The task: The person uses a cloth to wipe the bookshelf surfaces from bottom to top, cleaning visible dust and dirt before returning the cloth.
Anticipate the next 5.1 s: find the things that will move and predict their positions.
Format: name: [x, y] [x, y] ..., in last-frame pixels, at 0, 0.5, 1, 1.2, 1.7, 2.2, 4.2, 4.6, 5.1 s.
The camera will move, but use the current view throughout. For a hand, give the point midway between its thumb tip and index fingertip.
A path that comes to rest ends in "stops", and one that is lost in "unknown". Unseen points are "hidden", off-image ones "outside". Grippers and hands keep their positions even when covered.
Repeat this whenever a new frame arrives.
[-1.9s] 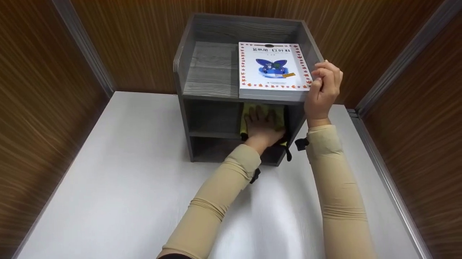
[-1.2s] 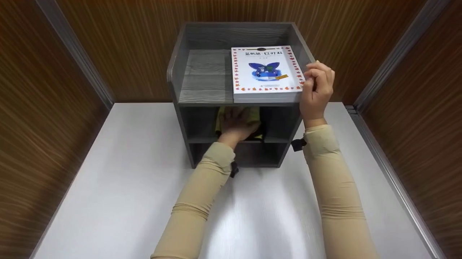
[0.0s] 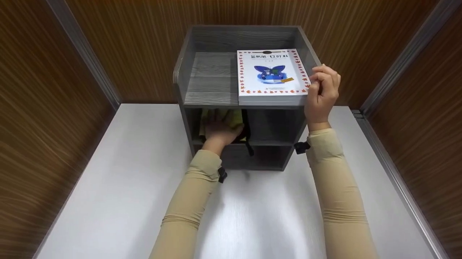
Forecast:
yellow-green cloth with black trim: [224, 124] [255, 124] [260, 125] [242, 124] [217, 124] [218, 124] [191, 126] [193, 127] [196, 129]
left hand: [243, 114] [277, 121] [279, 119] [263, 115] [236, 115] [211, 104] [189, 73] [185, 72] [185, 72]
right hand: [317, 78] [317, 78] [317, 78] [318, 78] [317, 78] [227, 130] [198, 122] unknown

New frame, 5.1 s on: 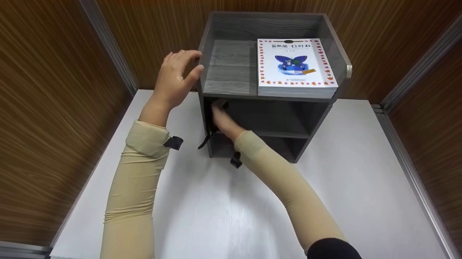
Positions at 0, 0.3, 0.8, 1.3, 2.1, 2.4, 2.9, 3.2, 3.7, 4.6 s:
left hand: [207, 61] [207, 62] [209, 64] [216, 66] [216, 71] [209, 64] [202, 64] [202, 63] [201, 66] [208, 66]
right hand: [214, 107] [207, 109] [211, 105] [222, 88] [210, 106] [219, 100] [220, 100] [218, 102] [225, 89] [223, 87]

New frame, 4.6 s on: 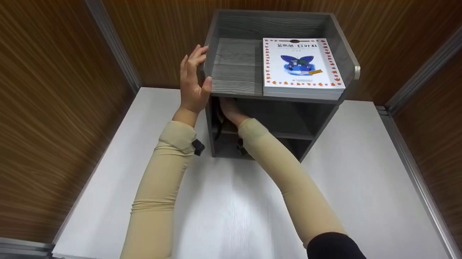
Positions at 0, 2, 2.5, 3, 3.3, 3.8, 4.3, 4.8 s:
yellow-green cloth with black trim: [218, 115] hidden [269, 115] [276, 113] [305, 112] [314, 110] [311, 114] [313, 119]
right hand: [226, 87] [341, 68] [343, 69] [344, 69] [345, 69] stops

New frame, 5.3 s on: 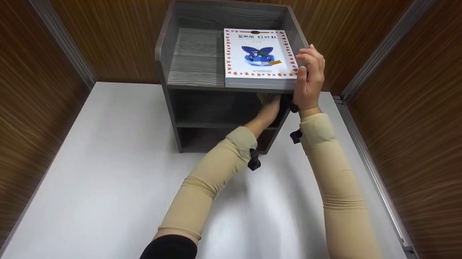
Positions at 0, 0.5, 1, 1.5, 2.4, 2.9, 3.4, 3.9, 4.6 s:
yellow-green cloth with black trim: [273, 103] [276, 107] [275, 109] [276, 109] [271, 112] [250, 126] [218, 124] [203, 125] [199, 135]
left hand: [283, 93] [287, 97] [290, 102] [288, 100] [284, 113] [253, 128] [217, 128] [202, 129] [197, 139]
right hand: [302, 61] [301, 61] [301, 61] [298, 61] [286, 74] [287, 73] [287, 78] stops

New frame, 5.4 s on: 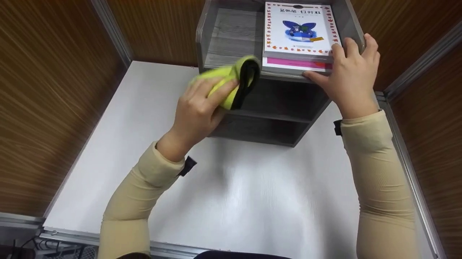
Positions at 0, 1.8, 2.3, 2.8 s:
yellow-green cloth with black trim: [230, 83] hidden [239, 24] hidden
right hand: [326, 57] [358, 41] stops

